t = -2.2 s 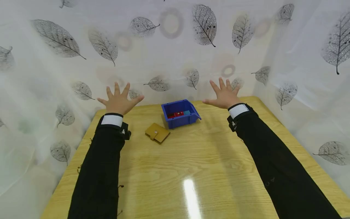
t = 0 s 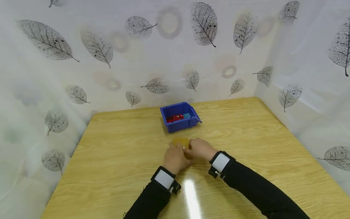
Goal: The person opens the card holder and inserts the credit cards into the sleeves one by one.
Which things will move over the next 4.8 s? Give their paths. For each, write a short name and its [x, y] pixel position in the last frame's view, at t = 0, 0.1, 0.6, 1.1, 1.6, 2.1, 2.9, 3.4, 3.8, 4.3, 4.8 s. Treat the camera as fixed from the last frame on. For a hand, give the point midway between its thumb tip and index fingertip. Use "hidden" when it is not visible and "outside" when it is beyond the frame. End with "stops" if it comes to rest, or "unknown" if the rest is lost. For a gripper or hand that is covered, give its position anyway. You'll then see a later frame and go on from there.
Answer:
mustard yellow card holder: [181, 145] [182, 144] [182, 143] [181, 142] [184, 145] [185, 146] [175, 149] stops
left hand: [186, 157] [188, 157] [186, 151] [185, 150] [186, 150] [186, 150] [157, 155] [156, 159] [158, 157] [185, 148] [186, 147]
right hand: [187, 152] [188, 151] [189, 150] [187, 149] [197, 146] [205, 149] stops

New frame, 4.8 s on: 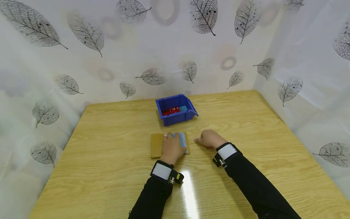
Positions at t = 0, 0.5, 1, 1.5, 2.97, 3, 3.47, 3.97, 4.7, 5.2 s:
left hand: [182, 142] [181, 141] [182, 143] [176, 135] [154, 142] [154, 142] [170, 136] [180, 140] stops

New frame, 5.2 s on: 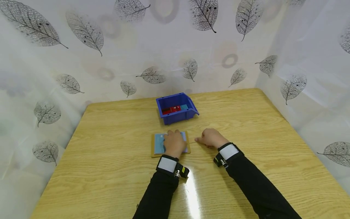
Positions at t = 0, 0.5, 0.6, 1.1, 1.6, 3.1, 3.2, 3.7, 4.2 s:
left hand: [181, 139] [175, 133] [170, 135] [156, 140] [156, 141] [182, 138] [180, 135] [160, 134] [156, 138]

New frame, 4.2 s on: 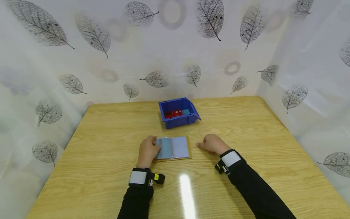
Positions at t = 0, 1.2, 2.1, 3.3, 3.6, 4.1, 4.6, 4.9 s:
red credit card: [177, 113] [177, 113] [172, 116] [177, 127] [173, 133] [169, 147] [171, 147] [172, 147]
left hand: [158, 142] [160, 144] [159, 145] [172, 129] [168, 132] [165, 143] [166, 144] [168, 144]
right hand: [201, 148] [185, 107] [176, 114] [178, 124] [179, 131] [184, 150] stops

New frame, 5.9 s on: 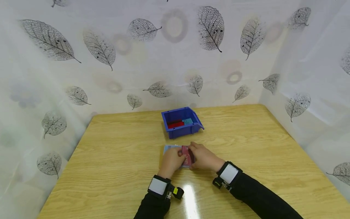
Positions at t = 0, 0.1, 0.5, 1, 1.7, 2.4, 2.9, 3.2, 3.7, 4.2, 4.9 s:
red credit card: [186, 156] [188, 155] [192, 154] [193, 155] [191, 155] [184, 154] [180, 158] stops
left hand: [183, 157] [185, 154] [175, 152] [175, 156] [175, 156] [175, 157] [173, 157] stops
right hand: [189, 157] [189, 156] [192, 154] [194, 155] [190, 149] [182, 151] [178, 156] [177, 149] [175, 122] [177, 123] [178, 125]

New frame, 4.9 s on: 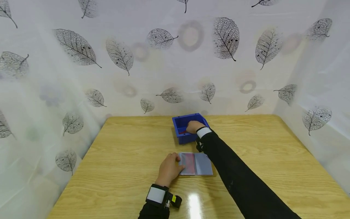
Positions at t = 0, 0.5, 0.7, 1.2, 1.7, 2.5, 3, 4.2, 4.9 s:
red credit card with dark stripe: [184, 131] [185, 129] [189, 126] [203, 132] [204, 154] [199, 160] [192, 162] [186, 163] [187, 164]
right hand: [189, 131] [188, 127] [192, 121] [207, 126] [206, 149] [200, 156] [195, 156] [186, 158] [185, 128]

